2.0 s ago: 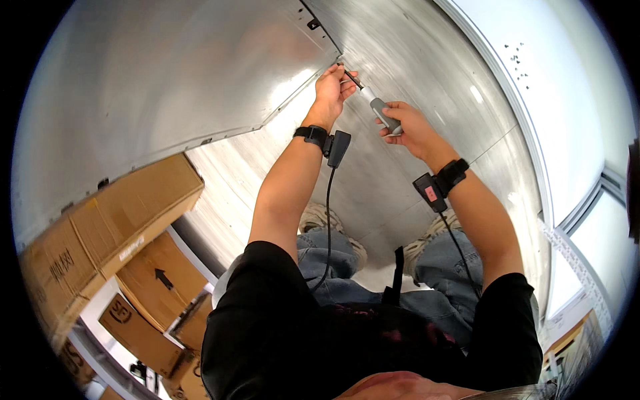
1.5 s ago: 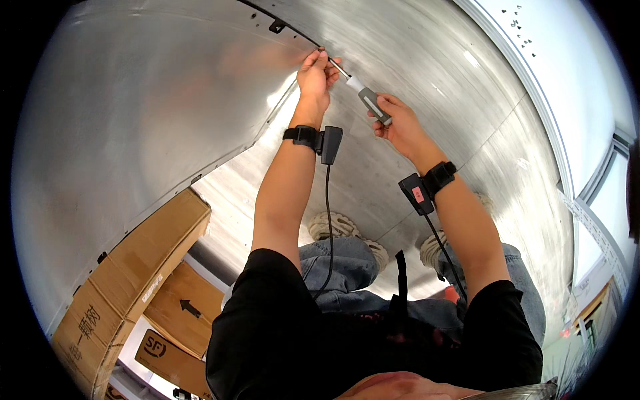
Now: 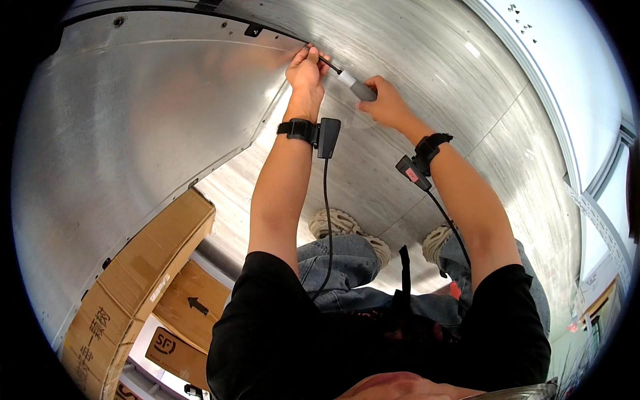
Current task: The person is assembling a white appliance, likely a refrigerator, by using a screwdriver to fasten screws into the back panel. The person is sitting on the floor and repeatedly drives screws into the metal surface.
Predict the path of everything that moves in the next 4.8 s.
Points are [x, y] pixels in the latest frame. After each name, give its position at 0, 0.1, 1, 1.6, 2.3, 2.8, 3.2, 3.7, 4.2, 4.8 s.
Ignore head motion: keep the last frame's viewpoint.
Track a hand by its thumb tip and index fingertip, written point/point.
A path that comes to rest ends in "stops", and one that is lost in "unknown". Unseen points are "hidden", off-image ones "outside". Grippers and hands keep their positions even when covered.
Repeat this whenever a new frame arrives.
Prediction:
gray-handled screwdriver: [347, 79] [346, 79] [347, 79] [347, 78] [346, 79] [344, 82] [346, 85] [453, 68] [489, 99] [437, 82]
left hand: [315, 48]/[315, 47] [313, 50]/[313, 47] [317, 49]/[315, 48] [316, 50]/[315, 49] [316, 50]/[316, 50] [304, 50]/[312, 48] [306, 48]/[314, 47] [420, 2]/[424, 5] outside outside
right hand: [362, 102]/[367, 80] [358, 107]/[361, 89] [369, 101]/[365, 82] [362, 103]/[362, 85] [357, 103]/[367, 82] [356, 110]/[361, 93] [358, 111]/[364, 96] [460, 96]/[458, 82] [485, 125]/[487, 115] [442, 111]/[441, 100]

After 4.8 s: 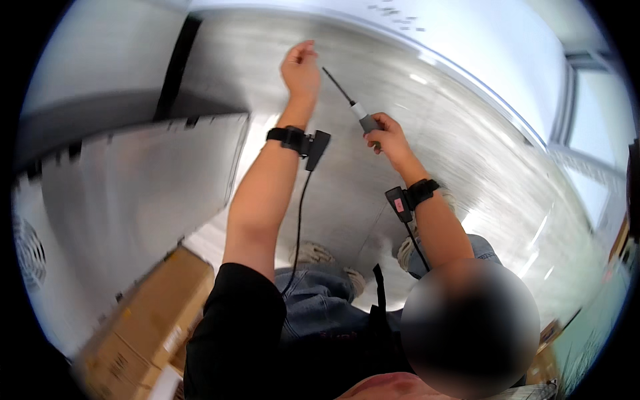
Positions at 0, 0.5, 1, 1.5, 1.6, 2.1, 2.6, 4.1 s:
gray-handled screwdriver: [358, 110] [273, 203] [261, 216] [258, 218] [257, 218] [258, 216] stops
small metal screw: hidden [244, 188] [232, 202] stops
left hand: [309, 46]/[313, 42] [237, 188]/[241, 182] [233, 208]/[234, 201] [229, 206]/[231, 200] [230, 205]/[231, 200] [229, 205]/[230, 200] [230, 204]/[231, 200] [233, 200]/[231, 201]
right hand: [369, 134]/[367, 124] [286, 216]/[287, 208] [273, 224]/[276, 220] [268, 223]/[271, 223] [268, 222]/[270, 223] [269, 221]/[272, 221] [271, 216]/[271, 220] [268, 224]/[272, 209]

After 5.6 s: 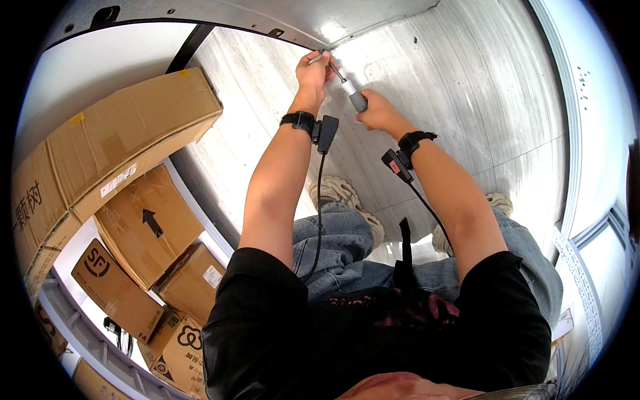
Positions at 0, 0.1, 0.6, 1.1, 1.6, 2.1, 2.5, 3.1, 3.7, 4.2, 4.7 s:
gray-handled screwdriver: [349, 87] [350, 87] [350, 88] [347, 91] [384, 89] [551, 37] [602, 121] [569, 144] [557, 109] [437, 56] [425, 69]
left hand: [327, 55]/[321, 53] [328, 57]/[321, 54] [328, 55]/[324, 55] [320, 52]/[325, 52] [339, 53]/[343, 51] outside [585, 63]/[584, 65] [566, 72]/[564, 68] [516, 50]/[516, 50] [397, 35]/[409, 33] [403, 30]/[410, 30]
right hand: [356, 119]/[360, 106] [357, 117]/[361, 103] [357, 120]/[361, 105] [357, 120]/[360, 107] [403, 112]/[397, 105] [579, 73]/[563, 51] [606, 136]/[599, 133] [570, 156]/[564, 154] [560, 125]/[553, 125] [450, 71]/[450, 75] [433, 84]/[426, 88]

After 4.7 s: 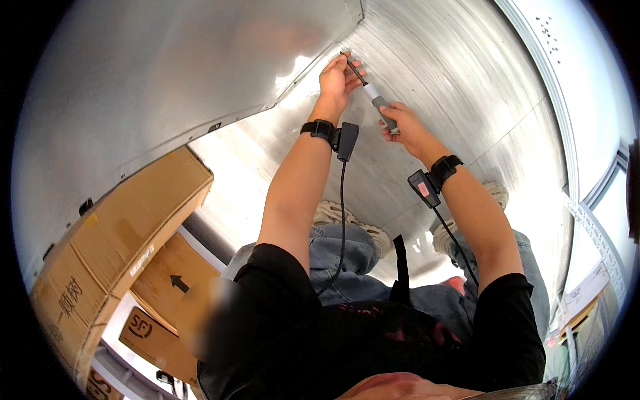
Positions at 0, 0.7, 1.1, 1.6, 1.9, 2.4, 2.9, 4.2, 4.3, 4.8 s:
gray-handled screwdriver: [372, 92] [373, 78] [373, 76] [373, 75] [371, 78] [364, 83] [367, 78] [361, 84] stops
left hand: [341, 59]/[349, 55] [337, 46]/[344, 45] [338, 46]/[345, 45] [338, 46]/[344, 46] [342, 46]/[345, 49] [338, 48]/[343, 50] [342, 47]/[346, 51] [339, 47]/[339, 47] stops
right hand: [382, 105]/[380, 110] [390, 86]/[383, 94] [392, 83]/[392, 99] [395, 83]/[392, 98] [385, 90]/[386, 93] [372, 105]/[377, 95] [376, 104]/[382, 88] [371, 109]/[375, 94] [371, 108]/[375, 93] [370, 108]/[382, 93]

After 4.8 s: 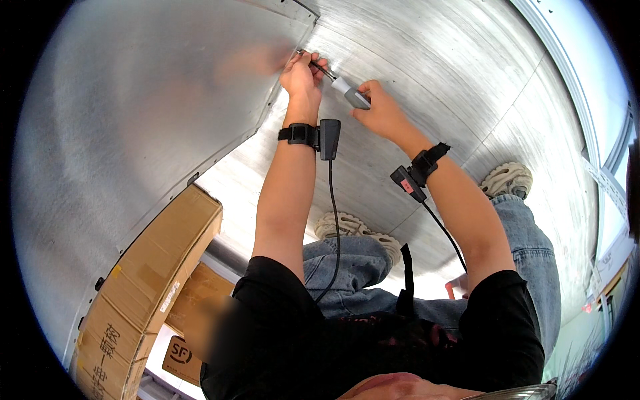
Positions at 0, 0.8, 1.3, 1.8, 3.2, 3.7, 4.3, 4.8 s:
gray-handled screwdriver: [341, 85] [435, 50] [525, 59] [511, 61] [323, 130] stops
small metal screw: hidden hidden outside outside [286, 94] stops
left hand: [304, 52]/[308, 53] outside outside outside [287, 98]/[293, 93] [289, 97]/[291, 96] [294, 99]/[291, 98] [294, 96]/[288, 97]
right hand: [353, 111]/[363, 91] [450, 80]/[452, 67] [523, 85]/[526, 78] [508, 88]/[511, 80] [342, 143]/[340, 144] [342, 137]/[344, 136] [340, 158]/[344, 142] [341, 153]/[344, 134]

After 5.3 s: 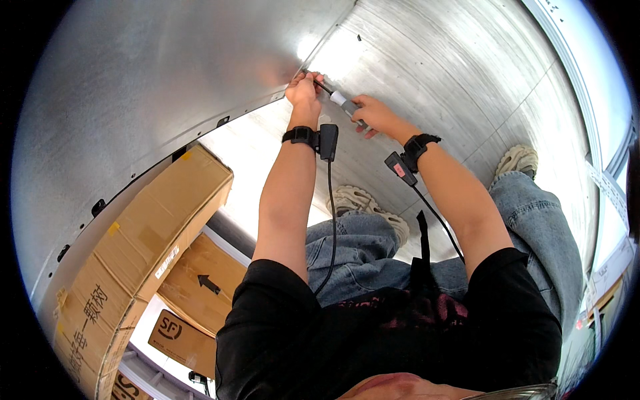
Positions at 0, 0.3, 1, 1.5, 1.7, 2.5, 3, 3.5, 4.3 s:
left hand: [312, 72]/[310, 72] [308, 73]/[311, 74] [304, 72]/[310, 72] [302, 71]/[306, 71] [302, 72]/[306, 71] [297, 78]/[308, 73] [297, 78]/[309, 72] [299, 77]/[306, 72] [311, 73]/[308, 72]
right hand: [350, 120]/[354, 105] [354, 117]/[353, 94] [348, 117]/[348, 106] [354, 121]/[352, 115] [354, 121]/[352, 114] [344, 122]/[345, 115] [343, 119]/[343, 117] [343, 118]/[343, 116] [350, 129]/[353, 115]

